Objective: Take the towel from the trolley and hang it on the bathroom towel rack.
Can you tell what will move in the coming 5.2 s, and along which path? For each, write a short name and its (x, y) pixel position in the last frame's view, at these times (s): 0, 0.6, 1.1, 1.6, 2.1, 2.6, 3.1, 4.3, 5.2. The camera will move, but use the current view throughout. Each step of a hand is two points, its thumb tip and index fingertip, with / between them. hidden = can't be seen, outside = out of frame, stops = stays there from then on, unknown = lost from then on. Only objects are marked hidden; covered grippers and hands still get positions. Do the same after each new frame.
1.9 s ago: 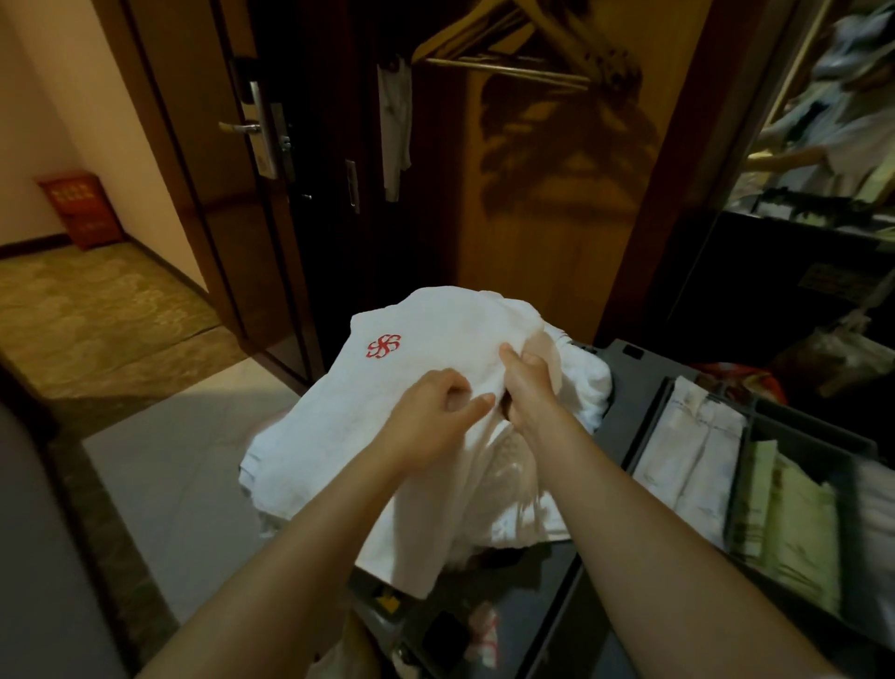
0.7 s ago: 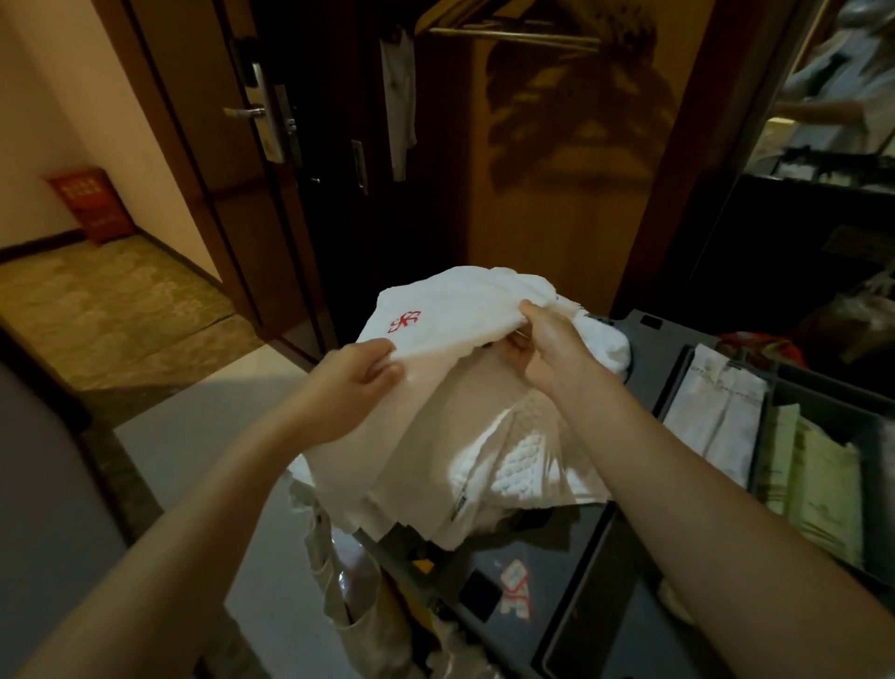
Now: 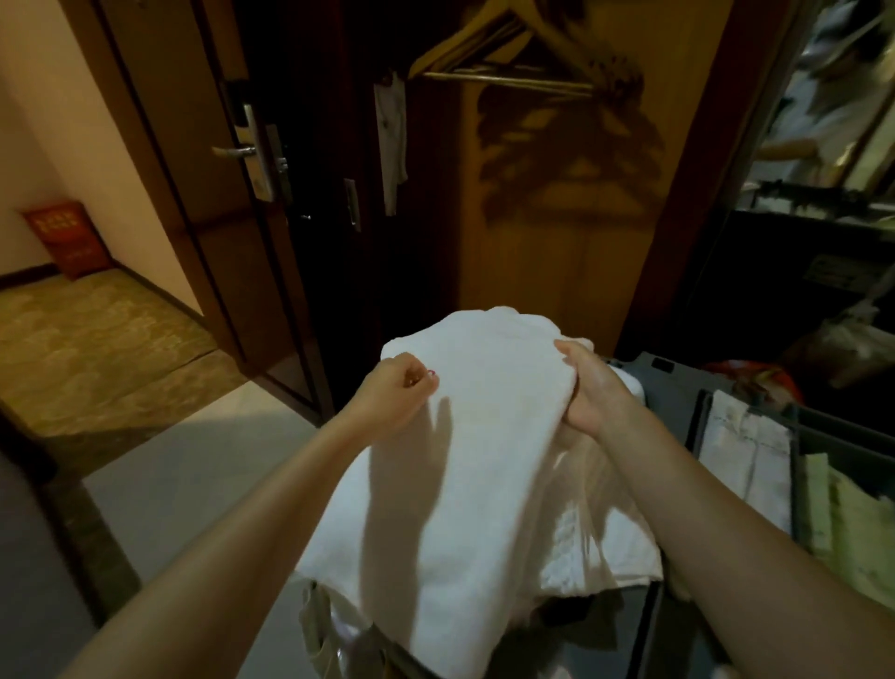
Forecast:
white towel with red flower logo: (454, 455) (461, 397) (472, 345) (442, 317) (388, 326) outside hidden hidden hidden
left hand: (435, 375)/(426, 386) (441, 305)/(433, 328) (445, 233)/(445, 236) (374, 141)/(386, 141) (195, 45)/(210, 66) unknown
right hand: (547, 344)/(537, 347) (561, 273)/(558, 298) (578, 215)/(559, 232) (584, 163)/(559, 204) (524, 121)/(499, 150) outside/(179, 4) unknown

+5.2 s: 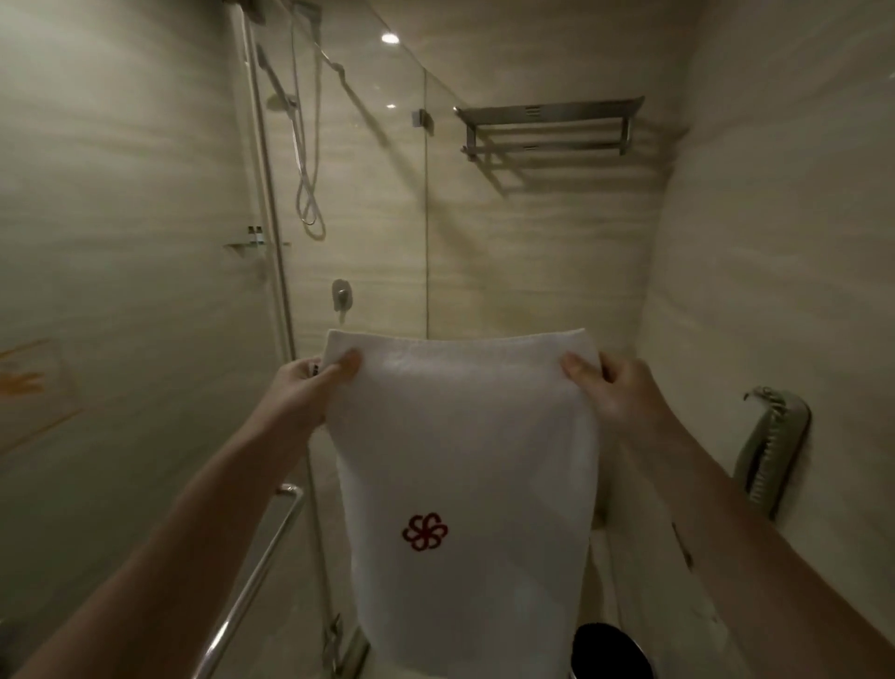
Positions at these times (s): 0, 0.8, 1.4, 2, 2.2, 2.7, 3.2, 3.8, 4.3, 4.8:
white towel with red flower logo: (466, 511) (495, 334) (497, 268) (484, 207) (494, 195) (510, 180) (511, 181) (511, 183) (508, 178) (506, 176)
left hand: (366, 351)/(369, 377) (448, 284)/(451, 293) (465, 237)/(470, 238) (472, 178)/(471, 177) (486, 166)/(479, 154) (510, 147)/(496, 131) (512, 140)/(497, 147) (495, 153)/(481, 154) (495, 159)/(495, 164) (480, 137)/(477, 142)
right hand: (565, 352)/(556, 363) (555, 289)/(556, 300) (548, 238)/(542, 240) (524, 188)/(522, 180) (519, 167)/(524, 155) (520, 146)/(533, 127) (519, 138)/(530, 149) (522, 137)/(529, 137) (539, 154)/(549, 137) (542, 135)/(539, 135)

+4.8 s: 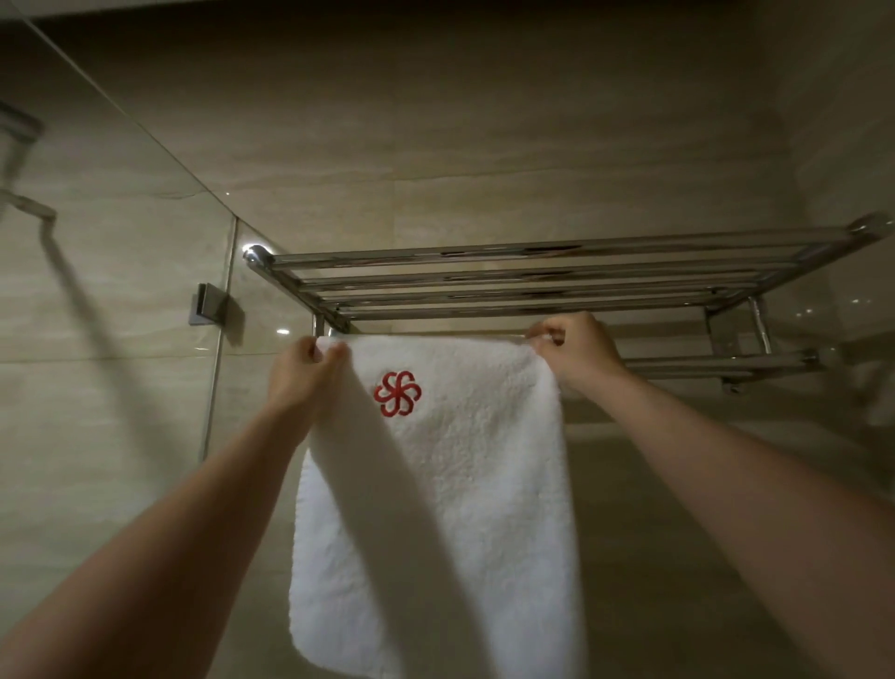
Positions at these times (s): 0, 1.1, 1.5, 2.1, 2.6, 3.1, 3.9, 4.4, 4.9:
white towel with red flower logo: (438, 490) (444, 471) (462, 479) (494, 583) (494, 583) (494, 583) hidden hidden hidden
left hand: (342, 338)/(335, 354) (438, 351)/(413, 371) (459, 359)/(415, 379) (538, 431)/(531, 438) outside unknown
right hand: (535, 335)/(524, 335) (523, 335)/(544, 378) (519, 331)/(537, 352) (609, 405)/(600, 372) outside unknown

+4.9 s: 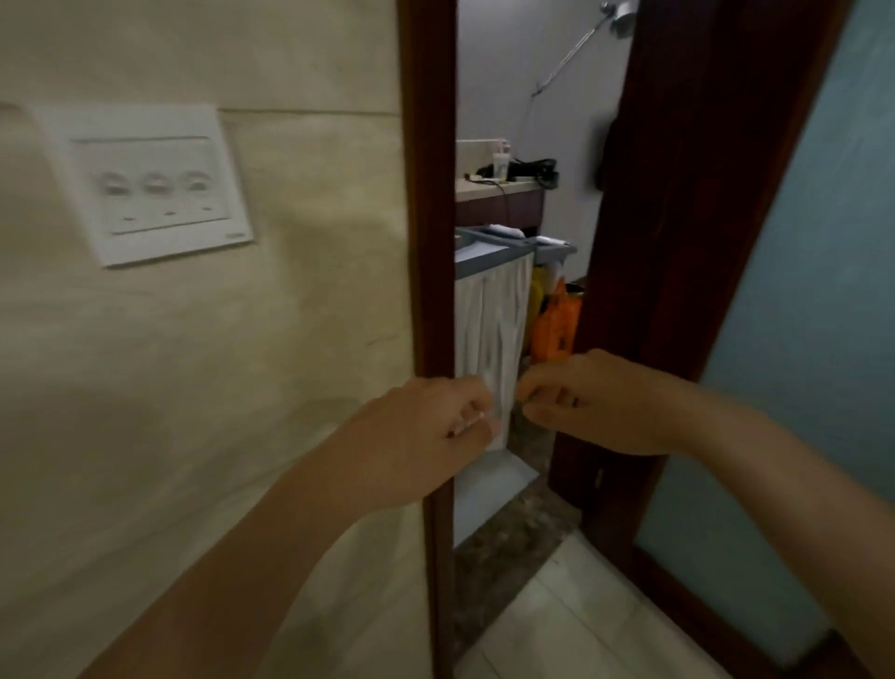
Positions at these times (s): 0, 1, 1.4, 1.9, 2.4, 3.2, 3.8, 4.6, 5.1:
left hand: (499, 418)/(501, 420) (573, 274)/(576, 285) (553, 260)/(552, 265) (483, 235)/(483, 240) (420, 240)/(424, 244) (305, 245)/(292, 248) (288, 247)/(269, 249) (320, 262)/(283, 257) (320, 287)/(301, 283)
right hand: (519, 407)/(508, 410) (596, 271)/(589, 276) (560, 260)/(554, 263) (497, 242)/(492, 245) (438, 234)/(436, 235) (329, 237)/(326, 239) (279, 251)/(273, 243) (289, 259)/(286, 252) (313, 273)/(294, 262)

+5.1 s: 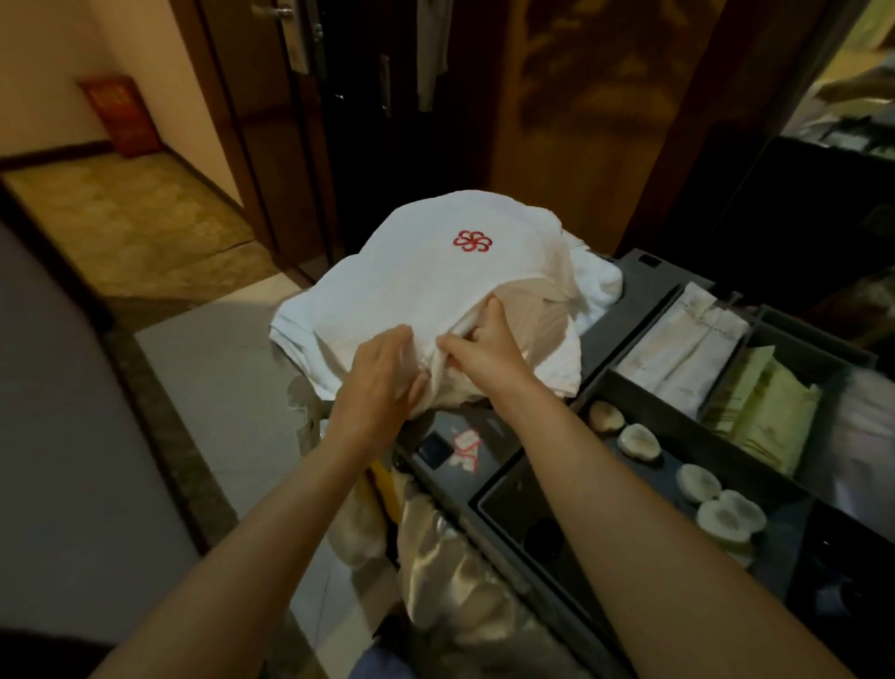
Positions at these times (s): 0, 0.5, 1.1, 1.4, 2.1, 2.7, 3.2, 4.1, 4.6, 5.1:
white towel with red flower logo: (427, 287) (427, 287) (439, 289) (441, 317) (476, 309) (471, 236) (423, 148) outside hidden hidden
left hand: (425, 375)/(408, 335) (426, 350)/(416, 364) (450, 307)/(438, 333) (453, 245)/(439, 222) (487, 198)/(461, 193) (475, 97)/(476, 114) outside unknown
right hand: (434, 340)/(480, 290) (448, 347)/(489, 294) (497, 269)/(505, 268) (521, 243)/(537, 248) (555, 194)/(566, 222) (586, 103)/(575, 112) outside unknown

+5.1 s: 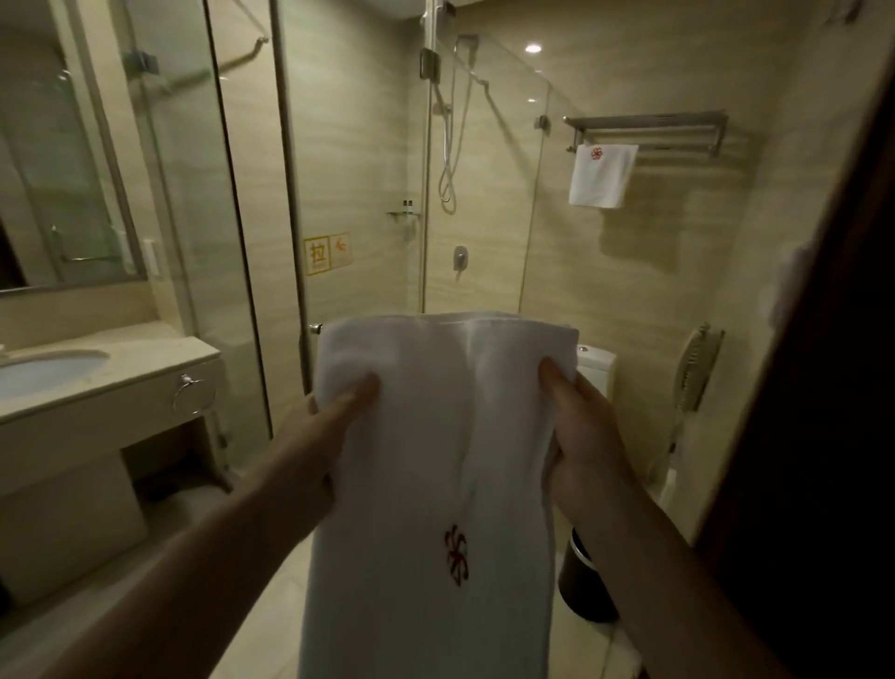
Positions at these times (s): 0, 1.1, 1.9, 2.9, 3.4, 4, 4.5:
white towel with red flower logo: (436, 511) (460, 329) (539, 310) (586, 255) (640, 217) (663, 190) (662, 190)
left hand: (379, 373)/(388, 380) (429, 266)/(437, 277) (511, 270)/(514, 275) (569, 218)/(577, 219) (630, 176)/(631, 172) (658, 149)/(651, 136) (667, 142)/(655, 145)
right hand: (536, 358)/(517, 357) (534, 279)/(525, 289) (589, 285)/(589, 294) (631, 232)/(627, 233) (668, 189)/(678, 178) (680, 149)/(694, 133) (676, 142)/(687, 148)

